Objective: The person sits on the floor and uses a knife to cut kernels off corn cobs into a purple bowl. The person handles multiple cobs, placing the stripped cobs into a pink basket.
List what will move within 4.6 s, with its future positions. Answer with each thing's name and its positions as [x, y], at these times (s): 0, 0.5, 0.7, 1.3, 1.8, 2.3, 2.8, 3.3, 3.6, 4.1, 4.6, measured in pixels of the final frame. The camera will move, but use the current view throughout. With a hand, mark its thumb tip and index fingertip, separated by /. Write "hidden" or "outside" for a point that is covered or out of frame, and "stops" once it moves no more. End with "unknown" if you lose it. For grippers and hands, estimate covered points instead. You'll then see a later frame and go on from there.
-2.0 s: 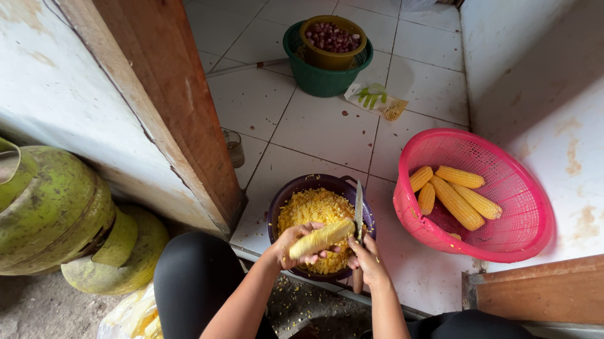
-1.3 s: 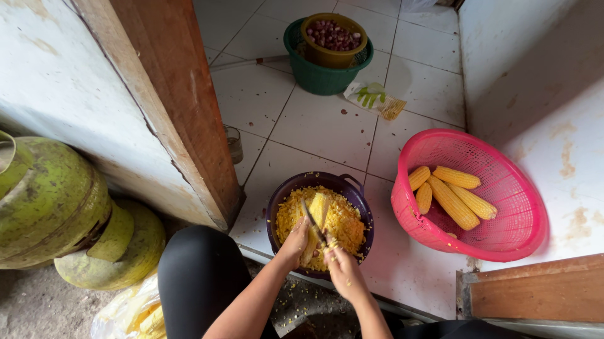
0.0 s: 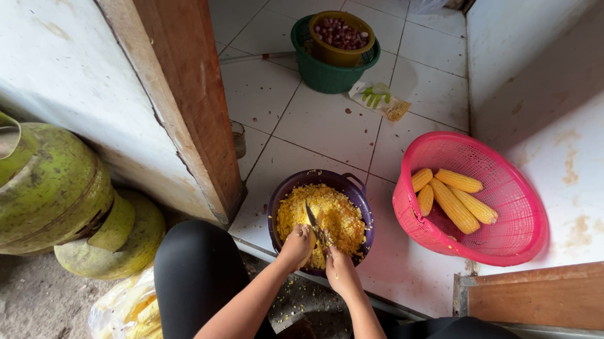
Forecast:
pale stripped corn cob: [308, 239] [315, 250] [322, 251] [308, 231] [310, 221] [314, 240] [323, 255] [314, 248] [327, 251] [310, 230] [315, 230]
knife with wooden handle: [317, 231] [322, 225] [336, 230] [325, 221] [308, 230] [313, 227] [321, 224] [320, 225] [341, 221] [328, 222] [322, 228]
left hand: [307, 224]/[306, 231] [313, 239]/[310, 247] [317, 244]/[312, 252] [312, 228]/[300, 222] [302, 218]/[311, 218] [309, 228]/[314, 231] [324, 246]/[320, 238] [310, 230]/[312, 236] [321, 242]/[324, 242] [308, 220]/[312, 223] [311, 224]/[317, 230]
right hand: [330, 255]/[325, 247] [332, 245]/[327, 246] [337, 236]/[333, 243] [333, 239]/[333, 219] [322, 252]/[320, 241] [326, 249]/[323, 232] [331, 242]/[330, 226] [334, 248]/[332, 242] [343, 235]/[341, 241] [336, 242]/[335, 231] [332, 252]/[331, 251]

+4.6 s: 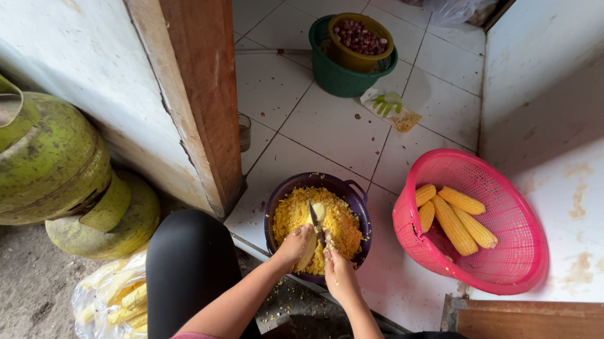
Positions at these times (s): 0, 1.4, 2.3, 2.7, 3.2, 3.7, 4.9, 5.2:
pale stripped corn cob: [311, 233] [318, 223] [317, 217] [308, 213] [307, 221] [312, 230] [312, 228] [318, 230]
knife with wooden handle: [319, 232] [354, 239] [313, 233] [305, 235] [304, 232] [317, 229] [327, 226] [325, 226]
left hand: [309, 226]/[314, 232] [304, 207]/[311, 207] [305, 219]/[317, 227] [300, 215]/[309, 218] [298, 227]/[307, 228] [309, 231]/[309, 236] [306, 221]/[310, 217] [312, 231]/[310, 226]
right hand: [327, 257]/[326, 256] [345, 240]/[341, 246] [323, 256]/[320, 258] [316, 259]/[316, 244] [314, 254]/[314, 256] [326, 253]/[324, 257] [332, 244]/[334, 226] [329, 247]/[329, 242]

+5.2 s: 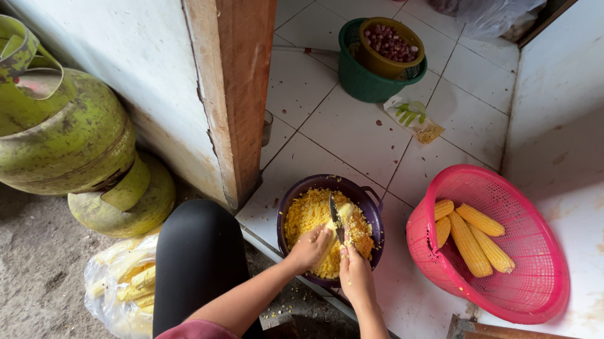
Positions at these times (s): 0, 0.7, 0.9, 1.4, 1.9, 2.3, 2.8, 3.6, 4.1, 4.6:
pale stripped corn cob: [331, 233] [336, 258] [329, 234] [326, 221] [329, 226] [336, 260] [327, 223] [335, 246] [323, 217] [325, 228]
knife with wooden handle: [340, 230] [370, 236] [365, 234] [322, 238] [325, 239] [354, 235] [332, 238] [355, 231] [321, 245] [324, 240]
left hand: [326, 233]/[324, 228] [332, 251]/[325, 249] [325, 225]/[333, 234] [317, 214]/[329, 225] [320, 223]/[332, 231] [332, 245]/[336, 256] [317, 215]/[332, 228] [334, 239]/[337, 245] [315, 214]/[323, 217] [317, 227]/[322, 228]
right hand: [342, 251]/[342, 246] [365, 243]/[362, 244] [357, 252]/[354, 244] [331, 263]/[332, 247] [334, 262]/[334, 253] [354, 249]/[351, 249] [337, 263]/[337, 247] [356, 248]/[356, 242] [330, 268]/[331, 251] [333, 262]/[333, 253]

